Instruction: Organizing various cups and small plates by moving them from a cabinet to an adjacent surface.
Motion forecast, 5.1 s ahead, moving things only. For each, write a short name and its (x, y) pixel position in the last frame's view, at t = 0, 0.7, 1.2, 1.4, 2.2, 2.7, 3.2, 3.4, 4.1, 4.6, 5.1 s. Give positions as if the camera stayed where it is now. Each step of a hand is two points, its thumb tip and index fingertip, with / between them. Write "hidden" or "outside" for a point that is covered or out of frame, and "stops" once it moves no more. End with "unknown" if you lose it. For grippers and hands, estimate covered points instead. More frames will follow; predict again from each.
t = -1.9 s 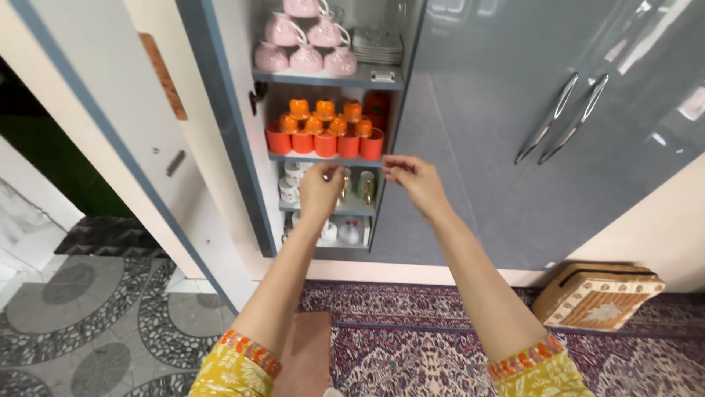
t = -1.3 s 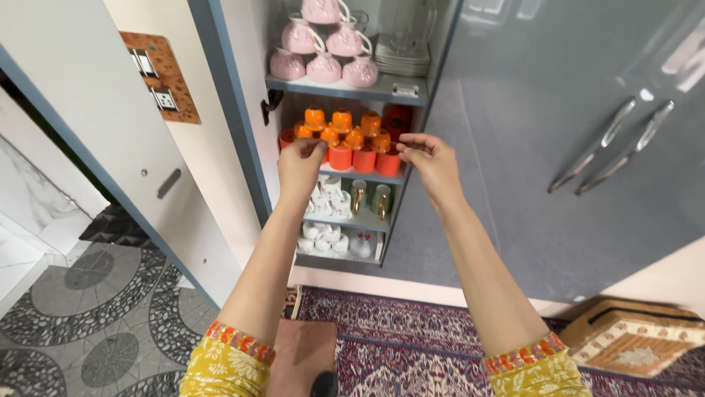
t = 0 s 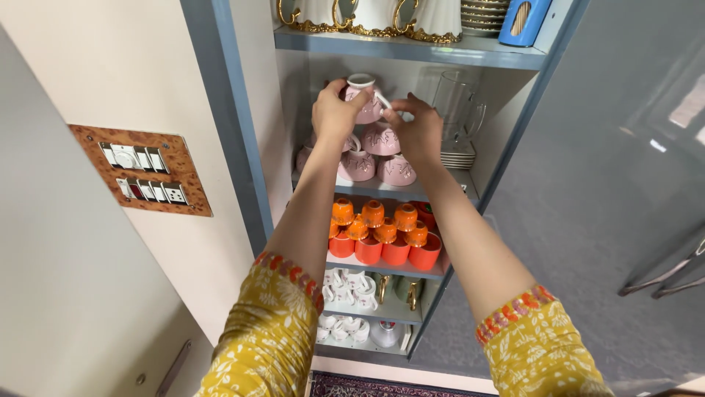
pink teacup: (363, 104) (387, 341) outside hidden hidden outside outside outside outside outside outside
left hand: (369, 91)/(348, 81) (385, 327)/(347, 282) outside outside outside outside outside outside outside outside outside
right hand: (386, 113)/(390, 107) (434, 320)/(430, 297) outside outside outside outside outside outside outside outside outside

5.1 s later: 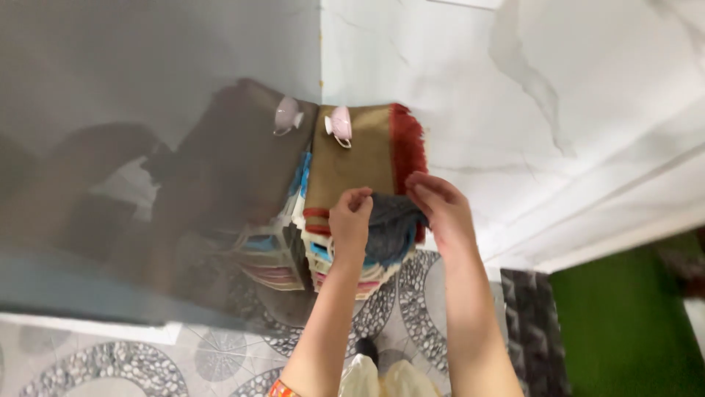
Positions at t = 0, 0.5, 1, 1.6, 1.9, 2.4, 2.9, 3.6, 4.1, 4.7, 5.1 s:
left hand: (369, 198)/(367, 192) (452, 272)/(454, 266) outside outside outside unknown
right hand: (421, 188)/(416, 177) (570, 339)/(570, 323) outside unknown

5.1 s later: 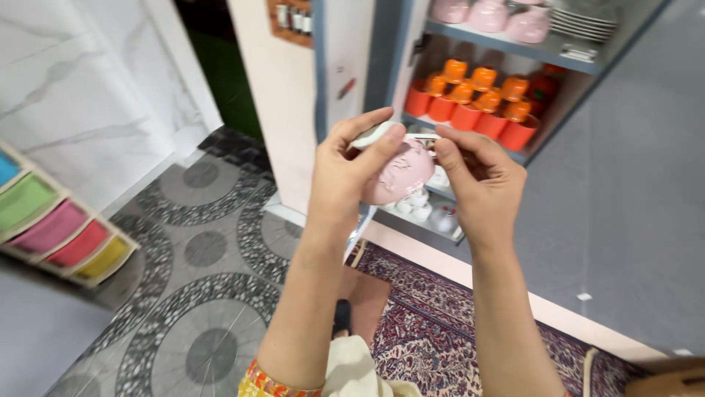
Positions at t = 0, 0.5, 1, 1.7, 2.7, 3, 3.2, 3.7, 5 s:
pink teacup: (395, 168) (152, 143) (6, 95) outside outside outside outside outside hidden
left hand: (398, 134)/(388, 109) (111, 115)/(141, 112) outside outside outside outside outside outside (91, 40)/(88, 36)
right hand: (441, 146)/(443, 131) (179, 149)/(184, 118) outside outside outside outside outside outside (100, 22)/(111, 26)

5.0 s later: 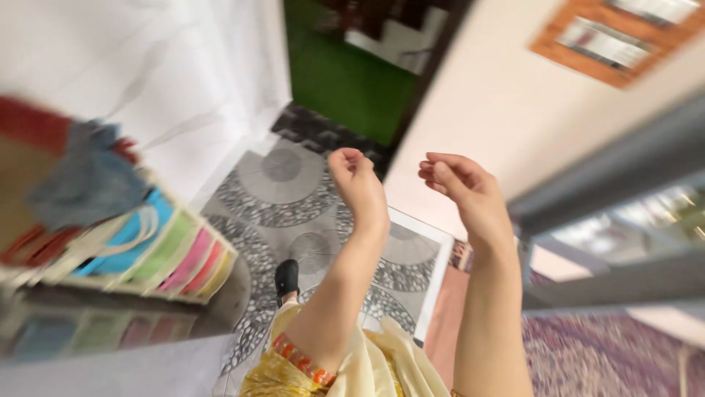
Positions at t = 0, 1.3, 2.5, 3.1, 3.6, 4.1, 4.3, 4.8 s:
left hand: (363, 159)/(356, 152) outside outside outside outside outside outside outside
right hand: (439, 165)/(430, 157) outside outside outside outside outside outside outside

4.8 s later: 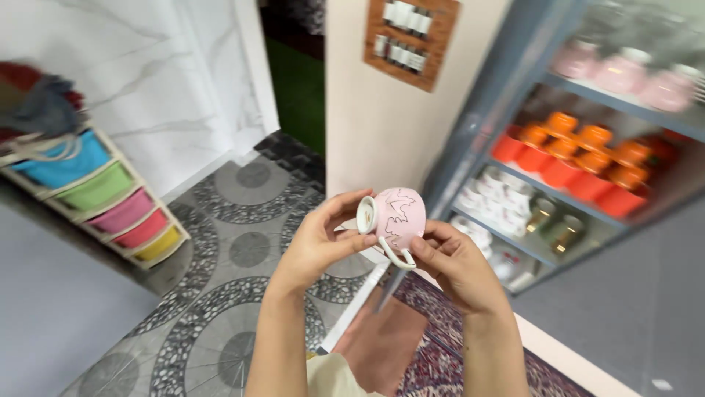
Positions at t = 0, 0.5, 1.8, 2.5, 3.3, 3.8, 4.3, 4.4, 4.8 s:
pink teacup: (395, 217) (206, 126) (47, 39) (14, 55) (18, 64) (16, 48) outside outside hidden
left hand: (374, 242)/(371, 194) (191, 141)/(206, 130) (43, 59)/(26, 66) (6, 88)/outside (19, 90)/outside (20, 77)/(16, 77) (93, 47)/(88, 47) (115, 45)/(109, 47) (225, 72)/(227, 69)
right hand: (417, 241)/(404, 228) (251, 144)/(248, 147) (70, 49)/(68, 52) (28, 69)/(31, 67) (31, 80)/(33, 80) (45, 71)/(41, 63) (111, 22)/(112, 27) (144, 25)/(147, 31) (264, 86)/(273, 89)

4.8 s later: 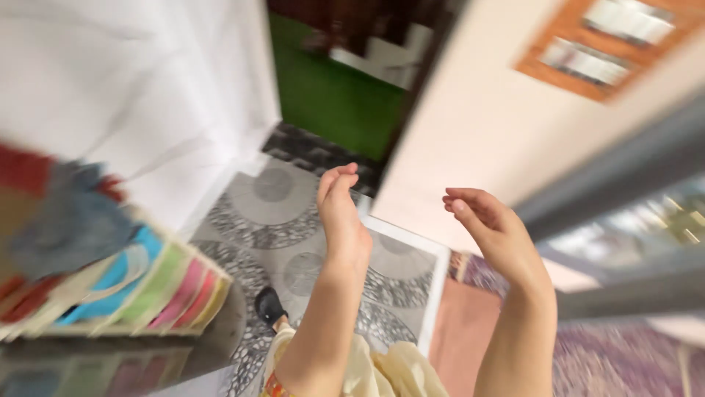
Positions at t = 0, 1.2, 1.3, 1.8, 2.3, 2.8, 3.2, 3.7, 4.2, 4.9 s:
left hand: (353, 178)/(351, 172) outside outside outside outside outside outside outside outside outside
right hand: (456, 206)/(448, 195) outside outside outside outside outside outside outside outside outside

